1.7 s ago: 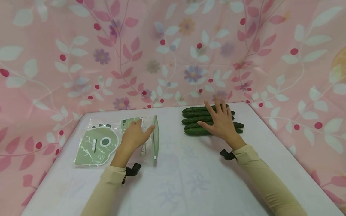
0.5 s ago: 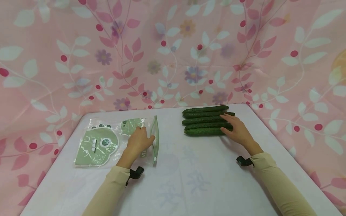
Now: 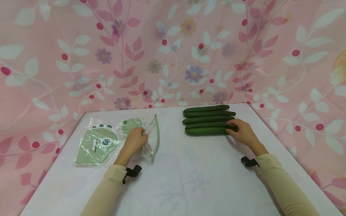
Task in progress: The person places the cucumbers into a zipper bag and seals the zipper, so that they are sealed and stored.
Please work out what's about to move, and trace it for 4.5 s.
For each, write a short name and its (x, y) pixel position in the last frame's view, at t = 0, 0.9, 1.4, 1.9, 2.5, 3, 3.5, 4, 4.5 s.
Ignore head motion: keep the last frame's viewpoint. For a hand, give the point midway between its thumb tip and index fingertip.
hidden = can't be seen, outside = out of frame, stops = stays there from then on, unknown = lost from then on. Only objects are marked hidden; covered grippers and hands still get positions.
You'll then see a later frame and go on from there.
green cucumber: (210, 131) (210, 133) (211, 133) (206, 128) (195, 123) (189, 121) (183, 120) (176, 120) (171, 120)
left hand: (143, 135) (141, 135) (139, 131) (137, 129) (137, 128) (138, 127) stops
right hand: (227, 127) (227, 134) (228, 134) (223, 129) (211, 124) (205, 122) (199, 121) (191, 120) (185, 121)

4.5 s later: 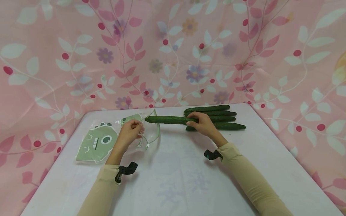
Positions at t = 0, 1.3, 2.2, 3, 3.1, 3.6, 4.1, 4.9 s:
clear zipper bag with green dinosaur print: (117, 138) (117, 137) (117, 137) (120, 137) (121, 137) (123, 136) stops
green cucumber: (172, 120) (157, 124) (158, 132) (155, 128) stops
left hand: (141, 125) (142, 123) (142, 123) (146, 124) stops
right hand: (186, 121) (172, 123) (177, 136) (172, 129) (171, 129) (169, 129) stops

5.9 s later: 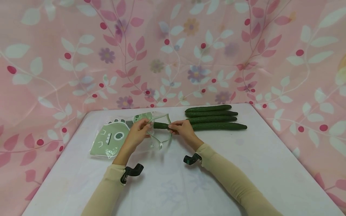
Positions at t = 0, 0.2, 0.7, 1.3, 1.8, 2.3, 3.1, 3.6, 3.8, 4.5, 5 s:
right hand: (167, 126) (165, 126) (164, 125) (165, 126) (179, 122) (197, 118) (225, 115) (230, 120) (230, 124) stops

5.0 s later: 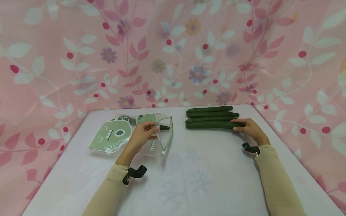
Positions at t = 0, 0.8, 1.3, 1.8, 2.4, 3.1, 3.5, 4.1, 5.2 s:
green cucumber: (215, 124) (209, 122) (202, 121) (196, 121) (190, 123) (183, 127) (179, 129) (172, 129) (168, 132)
right hand: (232, 126) (226, 123) (219, 122) (213, 122) (205, 124) (198, 127) (193, 129) (186, 129) (178, 131)

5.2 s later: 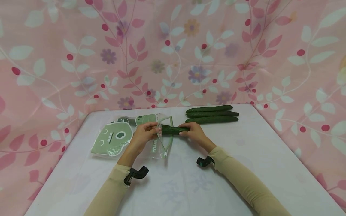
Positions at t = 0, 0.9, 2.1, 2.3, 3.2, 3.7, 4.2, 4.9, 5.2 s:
right hand: (178, 131) (184, 136) (180, 131) (178, 132) (173, 133) (169, 133) (165, 132) (171, 134) (170, 134)

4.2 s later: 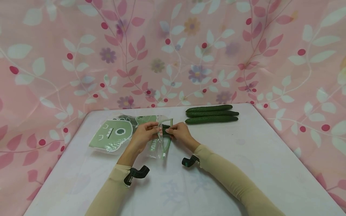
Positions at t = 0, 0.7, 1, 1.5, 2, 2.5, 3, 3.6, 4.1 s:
right hand: (165, 132) (171, 134) (170, 133) (167, 133) (168, 135) (176, 127) (200, 119) (224, 115) (229, 118)

